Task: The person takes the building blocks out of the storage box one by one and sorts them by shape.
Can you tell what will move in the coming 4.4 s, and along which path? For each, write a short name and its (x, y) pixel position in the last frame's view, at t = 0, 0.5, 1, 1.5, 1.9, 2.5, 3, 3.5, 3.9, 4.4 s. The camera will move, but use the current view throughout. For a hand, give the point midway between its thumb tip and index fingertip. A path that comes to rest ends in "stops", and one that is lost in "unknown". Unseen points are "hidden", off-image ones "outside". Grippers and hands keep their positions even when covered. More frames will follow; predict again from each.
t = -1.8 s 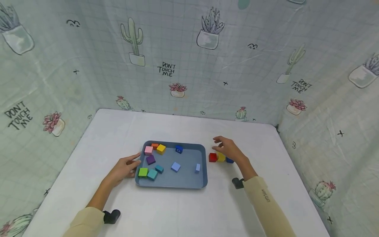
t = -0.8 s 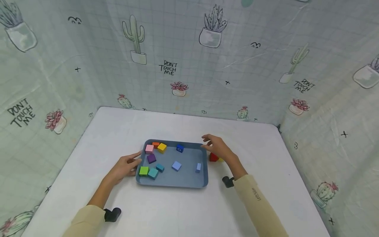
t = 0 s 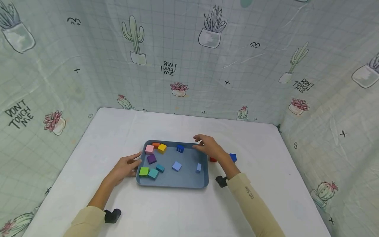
right hand: (192, 143) (187, 143) (182, 144) (177, 144) (172, 146) (167, 147) (163, 151) stops

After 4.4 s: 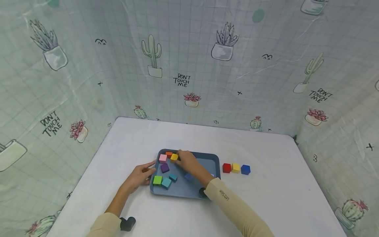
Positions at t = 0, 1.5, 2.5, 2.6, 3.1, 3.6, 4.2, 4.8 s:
golden yellow cube: (174, 157) (180, 160) (187, 159) (187, 160) (192, 159) (198, 158) (205, 159) (212, 158)
right hand: (174, 160) (180, 160) (187, 160) (187, 160) (192, 159) (197, 159) (205, 160) (212, 160)

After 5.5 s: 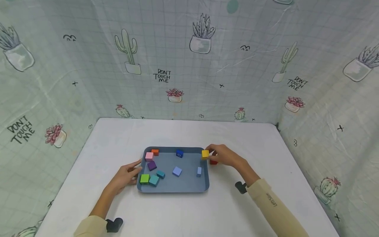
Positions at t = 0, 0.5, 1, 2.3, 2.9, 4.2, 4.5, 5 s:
golden yellow cube: (205, 155) (213, 153) (222, 154) (240, 156) stops
right hand: (205, 156) (214, 155) (223, 155) (241, 157) (242, 160) (243, 156) (240, 154) (225, 154)

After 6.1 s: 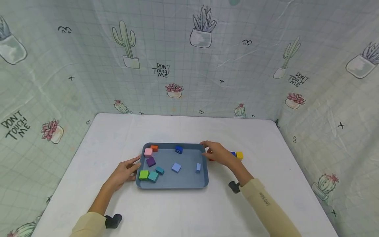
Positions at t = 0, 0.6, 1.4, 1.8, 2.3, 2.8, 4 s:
right hand: (200, 150) (188, 150) (177, 153) (170, 158) (163, 163) (154, 172) (152, 178)

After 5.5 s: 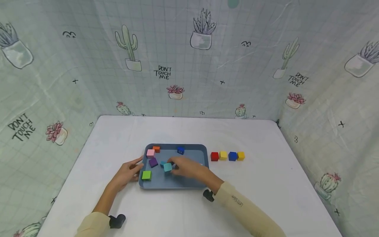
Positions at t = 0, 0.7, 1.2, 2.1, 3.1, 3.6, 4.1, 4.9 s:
teal cube: (168, 168) (182, 162) (188, 161) (207, 155) (223, 151) (228, 150) (236, 150) (249, 151)
right hand: (167, 169) (182, 164) (189, 163) (207, 157) (223, 153) (229, 152) (237, 151) (249, 152)

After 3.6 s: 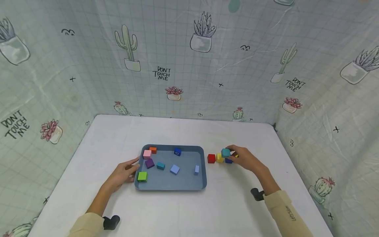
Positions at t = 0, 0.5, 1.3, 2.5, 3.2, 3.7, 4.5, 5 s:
teal cube: (226, 153) (233, 152) (246, 154) (246, 158) stops
right hand: (226, 154) (234, 153) (246, 154) (245, 159) (247, 158) (241, 155) (212, 150) (196, 154)

